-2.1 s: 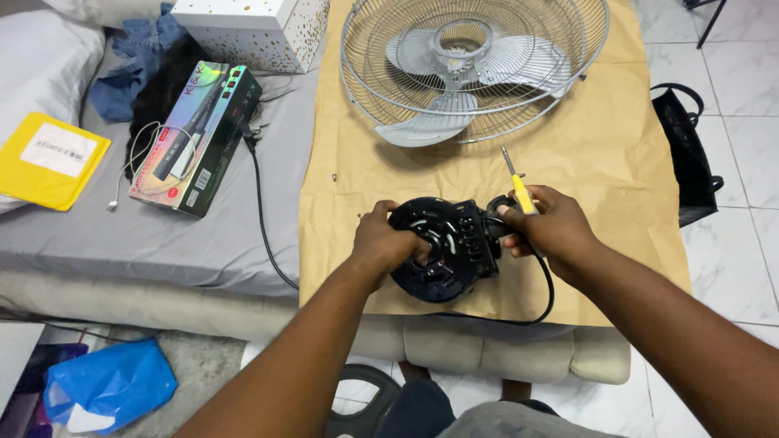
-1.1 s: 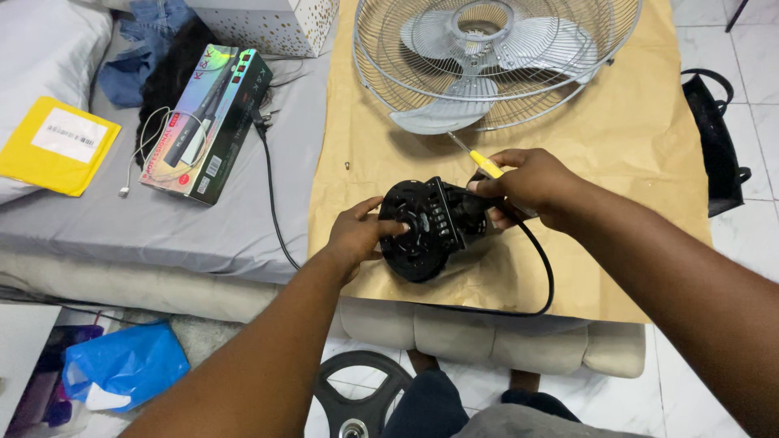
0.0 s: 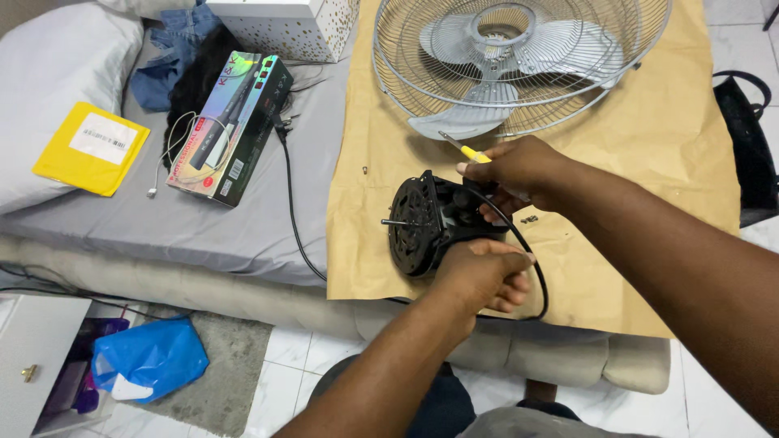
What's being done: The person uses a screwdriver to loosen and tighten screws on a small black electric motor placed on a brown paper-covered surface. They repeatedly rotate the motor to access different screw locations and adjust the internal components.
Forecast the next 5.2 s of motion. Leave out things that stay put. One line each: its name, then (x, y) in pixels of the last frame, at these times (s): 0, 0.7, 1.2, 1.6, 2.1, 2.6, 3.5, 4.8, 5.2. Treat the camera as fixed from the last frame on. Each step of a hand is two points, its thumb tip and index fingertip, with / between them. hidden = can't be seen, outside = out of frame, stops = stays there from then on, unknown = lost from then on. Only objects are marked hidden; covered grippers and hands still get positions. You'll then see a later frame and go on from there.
black electric fan motor: (438, 225) (447, 228) (445, 239) (436, 230) (454, 234) (470, 224) (421, 231) (424, 235) (427, 240)
yellow-handled screwdriver: (476, 156) (476, 159) (473, 165) (502, 181) (516, 216) (536, 217) (495, 202) (484, 205) (498, 201)
black power cord: (539, 277) (400, 307) (326, 210) (325, 215) (321, 240) (355, 214) (308, 253) (292, 268) (292, 268)
left hand: (528, 259)/(522, 261) (421, 246)/(427, 250) (425, 174)/(422, 160) (446, 191)/(432, 170) (455, 202)/(439, 194) (452, 161)/(459, 161) (376, 191)/(366, 182) (401, 230)/(380, 213) (406, 255)/(383, 234)
right hand: (463, 171)/(472, 176) (464, 172)/(472, 179) (462, 175)/(470, 183) (487, 191)/(486, 190) (504, 231)/(503, 227) (523, 227)/(517, 229) (465, 212)/(488, 215) (471, 220)/(485, 223) (481, 218)/(496, 214)

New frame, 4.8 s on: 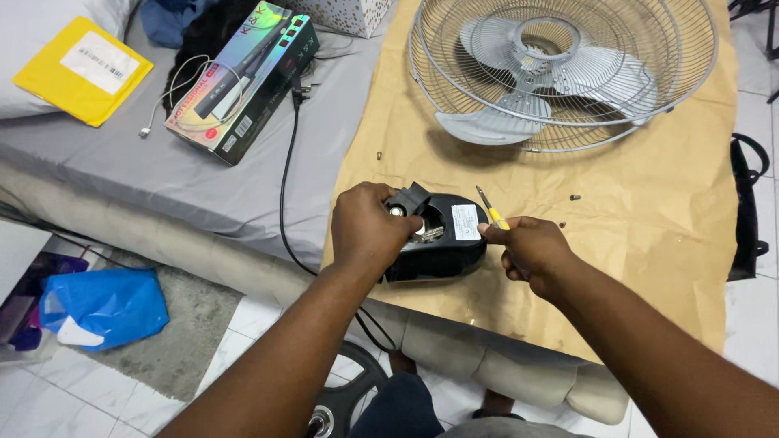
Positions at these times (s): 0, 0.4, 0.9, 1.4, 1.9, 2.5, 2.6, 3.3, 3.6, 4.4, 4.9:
black electric fan motor: (432, 236) (434, 242) (432, 243) (421, 249) (418, 239) (405, 232) (408, 227) (436, 198) (440, 190) (425, 197) (425, 212)
yellow-handled screwdriver: (497, 218) (509, 216) (510, 218) (498, 216) (470, 199) (480, 203) (489, 197) (538, 196) (549, 189) (543, 159) (535, 210)
left hand: (412, 227)/(392, 205) (415, 255)/(394, 229) (376, 240)/(350, 222) (354, 214)/(377, 261) (367, 236)/(379, 259) (349, 221)/(365, 260) (350, 215)/(365, 249) (386, 169)/(367, 206) (384, 155)/(360, 196) (334, 162)/(348, 206) (373, 179)/(342, 212)
right hand: (480, 230)/(493, 236) (490, 230)/(505, 229) (496, 232)/(507, 233) (481, 236)/(492, 231) (438, 214)/(478, 229) (458, 230)/(482, 236) (467, 227)/(488, 234) (526, 214)/(543, 224) (537, 205)/(560, 218) (515, 195)/(539, 208) (515, 237)/(529, 244)

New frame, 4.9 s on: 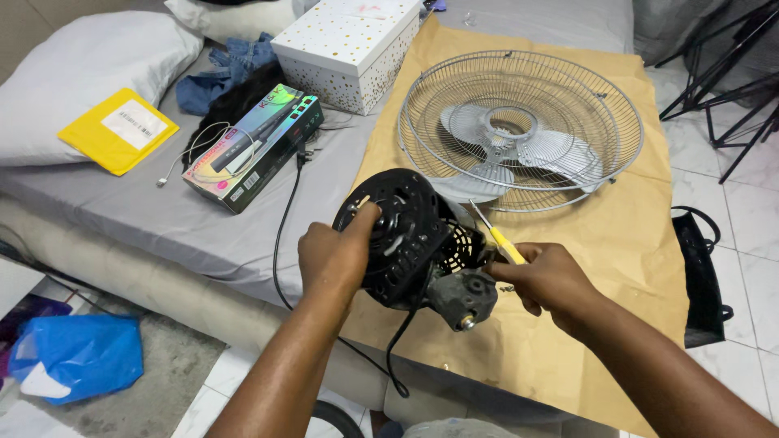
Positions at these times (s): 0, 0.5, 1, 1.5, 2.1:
black electric fan motor: (414, 243) (455, 271) (471, 277) (461, 280) (492, 286)
yellow-handled screwdriver: (505, 246) (512, 250) (521, 268) (507, 286) (551, 315)
left hand: (373, 211)/(345, 240) (465, 262)/(405, 225) (459, 307)/(430, 260) (440, 317)/(417, 291) (471, 334)/(467, 312)
right hand: (489, 269)/(502, 275) (509, 246)/(507, 262) (499, 302)/(509, 289) (487, 319)/(500, 305) (526, 347)/(541, 342)

